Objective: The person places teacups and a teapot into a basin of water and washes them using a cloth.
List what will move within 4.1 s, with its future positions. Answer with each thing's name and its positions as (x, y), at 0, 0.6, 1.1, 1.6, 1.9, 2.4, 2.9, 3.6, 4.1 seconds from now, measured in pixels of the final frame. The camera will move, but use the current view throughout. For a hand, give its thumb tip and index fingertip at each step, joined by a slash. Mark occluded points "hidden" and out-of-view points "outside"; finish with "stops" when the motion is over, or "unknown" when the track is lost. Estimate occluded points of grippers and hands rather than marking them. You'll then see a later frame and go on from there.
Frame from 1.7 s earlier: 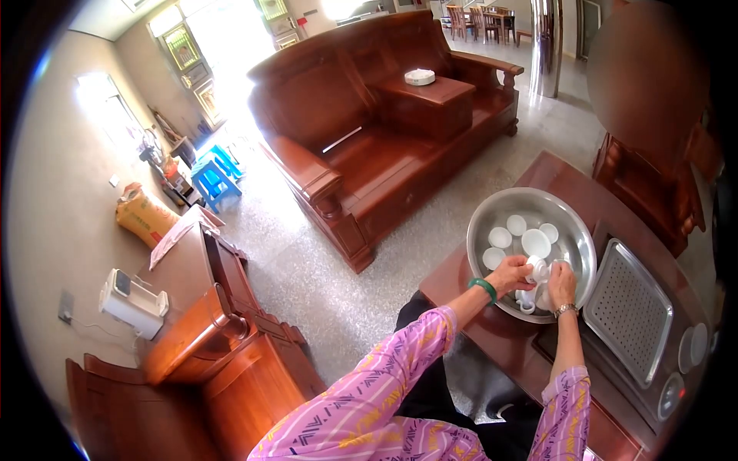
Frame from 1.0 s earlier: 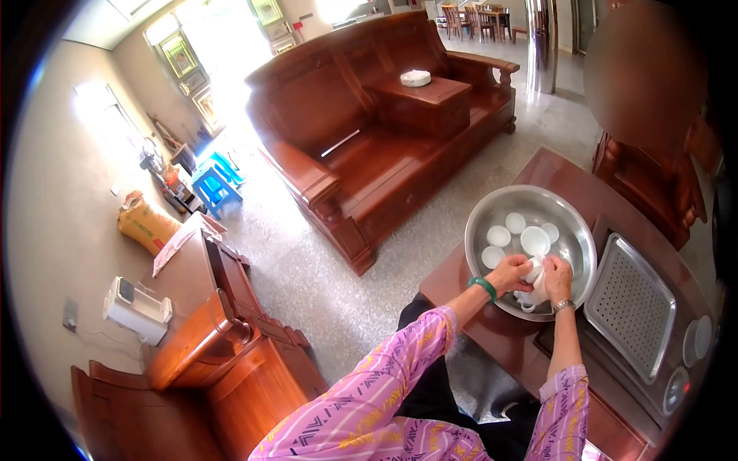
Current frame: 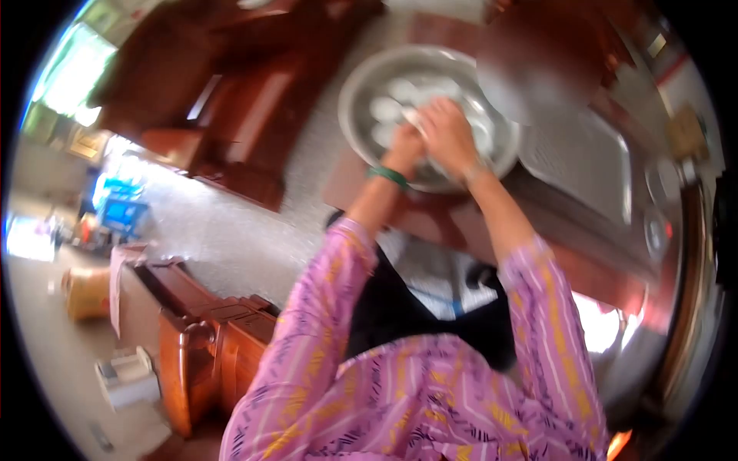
white washing cloth: (417, 120) (462, 150) (440, 151) (460, 145) (455, 137) (441, 122) (462, 162) (455, 131) (456, 158)
small white teacup: (412, 119) (430, 123) (425, 125) (430, 126) (424, 124) (428, 124) (427, 127) (439, 129) (438, 131)
left hand: (432, 132)/(436, 123) (420, 116)/(431, 119) (412, 117)/(427, 120) (417, 118)/(428, 118) (408, 119)/(420, 117) (422, 118)/(431, 116) (425, 122)/(426, 124) (451, 142)/(439, 116) (441, 123)/(446, 118)
right hand: (427, 118)/(425, 116) (464, 137)/(460, 131) (434, 128)/(437, 117) (462, 129)/(459, 122) (453, 139)/(451, 128) (447, 125)/(442, 115) (466, 145)/(462, 138) (455, 137)/(446, 126) (448, 142)/(441, 131)

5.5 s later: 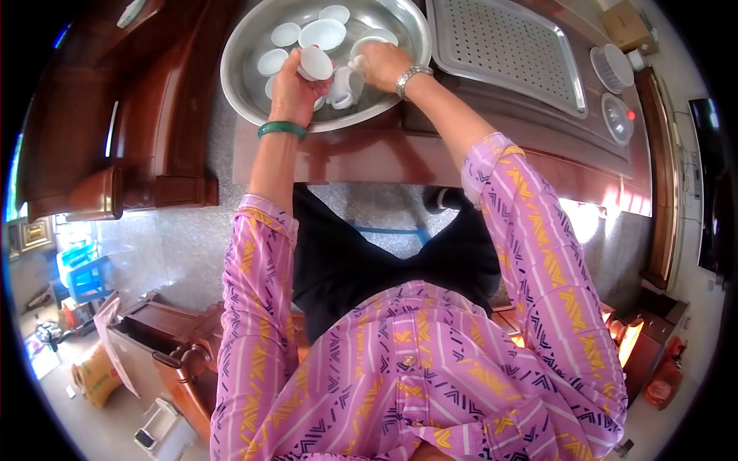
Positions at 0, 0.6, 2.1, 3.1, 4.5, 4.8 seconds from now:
white washing cloth: (359, 66) (317, 79) (316, 80) (357, 65) (361, 58) (362, 58)
small white teacup: (315, 63) (306, 67) (307, 66) (292, 69) (368, 55) (368, 55)
left hand: (296, 50)/(323, 51) (292, 54)/(318, 62) (297, 57)/(316, 61) (278, 59)/(308, 51) (311, 78)/(305, 54) (308, 73)/(299, 51)
right hand: (363, 63)/(365, 60) (321, 77)/(313, 71) (322, 75)/(312, 71) (366, 64)/(363, 59) (366, 74)/(366, 59) (369, 80)/(362, 71)

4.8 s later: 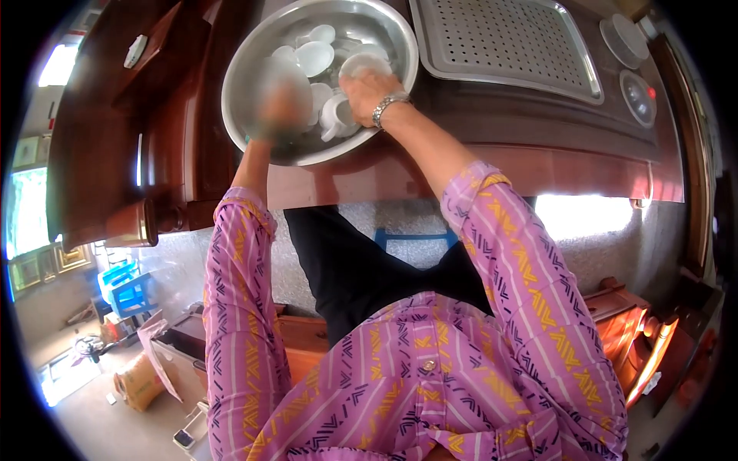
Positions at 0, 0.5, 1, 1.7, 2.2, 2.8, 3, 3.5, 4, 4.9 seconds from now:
white washing cloth: (349, 78) (347, 77) (347, 80) (343, 72) (348, 105) (355, 75) (345, 84) (349, 92) (345, 86) (348, 100)
small white teacup: hidden hidden (291, 89) (324, 87) (326, 88) (329, 86) (331, 81) (335, 83) (334, 80) (324, 86)
left hand: (305, 99)/(292, 78) (297, 92)/(282, 83) (298, 88)/(286, 73) (326, 85)/(324, 79) (329, 87)/(328, 86) (332, 89)/(331, 83) (341, 90)/(341, 83) (338, 88)/(337, 82) (336, 86)/(336, 83) (327, 88)/(329, 84)
right hand: (359, 100)/(353, 91) (357, 88)/(354, 80) (356, 87)/(353, 79) (345, 80)/(342, 70) (332, 85)/(336, 81) (349, 76)/(351, 59) (345, 82)/(335, 66) (349, 85)/(349, 76) (350, 85)/(343, 69) (357, 96)/(353, 83)

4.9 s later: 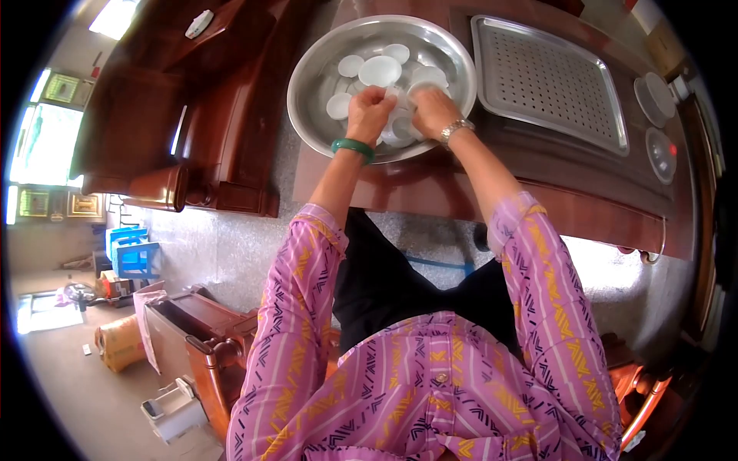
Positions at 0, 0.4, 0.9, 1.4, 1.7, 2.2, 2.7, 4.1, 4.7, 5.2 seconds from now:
white washing cloth: (409, 115) (412, 99) (414, 120) (406, 96) (410, 118) (413, 119) (400, 92) (418, 108) stops
small white teacup: (393, 98) (405, 98) (391, 93) (393, 95) (378, 88) (399, 92) (392, 92) (399, 96) (402, 91) (403, 90)
left hand: (396, 100)/(397, 97) (405, 101)/(405, 100) (386, 90)/(389, 89) (387, 89)/(395, 88) (379, 86)/(381, 85) (397, 95)/(399, 91) (399, 89)/(402, 86) (407, 113)/(399, 97) (405, 83)/(402, 77) (406, 78)/(413, 87)
right hand: (419, 114)/(416, 102) (418, 97)/(409, 83) (416, 103)/(405, 96) (412, 100)/(404, 85) (418, 111)/(413, 103) (417, 103)/(410, 96) (409, 100)/(396, 84) (417, 98)/(412, 86) stops

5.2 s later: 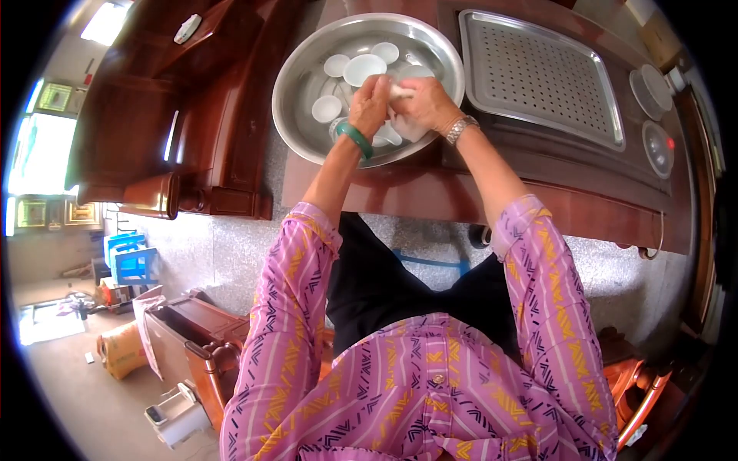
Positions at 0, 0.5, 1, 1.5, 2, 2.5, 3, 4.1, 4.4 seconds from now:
white washing cloth: (405, 111) (400, 111) (408, 100) (406, 106) (401, 110) (403, 104) (403, 97) (395, 112) (390, 102)
left hand: (389, 79)/(398, 88) (377, 76)/(387, 82) (395, 77)/(403, 87) (396, 82)/(401, 85) (391, 83)/(395, 93) (387, 82)/(393, 89) (383, 81)/(393, 88) (379, 84)/(390, 90) (378, 83)/(379, 80)
right hand: (396, 100)/(396, 90) (386, 109)/(389, 88) (403, 96)/(405, 76) (398, 99)/(400, 90) (399, 108)/(399, 99) (397, 107)/(393, 99) (395, 99)/(396, 90) (398, 110)/(390, 101) (399, 110)/(399, 106)

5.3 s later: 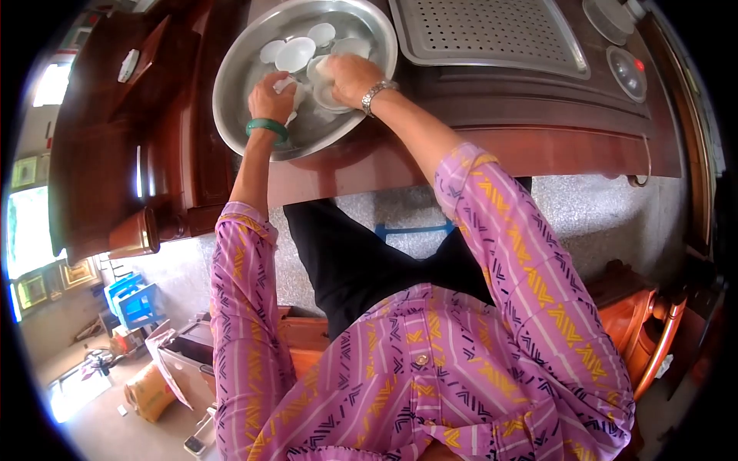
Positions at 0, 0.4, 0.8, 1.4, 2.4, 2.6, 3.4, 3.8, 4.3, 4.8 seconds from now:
white washing cloth: (325, 71) (329, 84) (314, 98) (308, 97) (314, 76) (315, 76) (322, 80) (296, 86) (298, 88) (288, 84)
small white teacup: (257, 108) (257, 108) (257, 108) (257, 108) (270, 118) (268, 114) (283, 96) (288, 95) (289, 91) (283, 84)
wide white tea bowl: (295, 53) (295, 53) (292, 59) (294, 68) (301, 52) stops
left hand: (293, 88)/(283, 75) (309, 74)/(299, 62) (301, 70)/(301, 54) (300, 80)/(298, 71) (263, 113)/(267, 101) (259, 106)/(260, 94) (288, 86)/(288, 88) (283, 74)/(298, 75) (276, 70)/(295, 79) (271, 72)/(291, 81)
right hand: (334, 80)/(336, 71) (338, 91)/(339, 84) (331, 111)/(328, 101) (324, 111)/(320, 98) (319, 79)/(327, 65) (316, 82)/(326, 62) (315, 76)/(325, 53) (289, 100)/(290, 79) (297, 101)/(298, 83) (290, 99)/(295, 91)

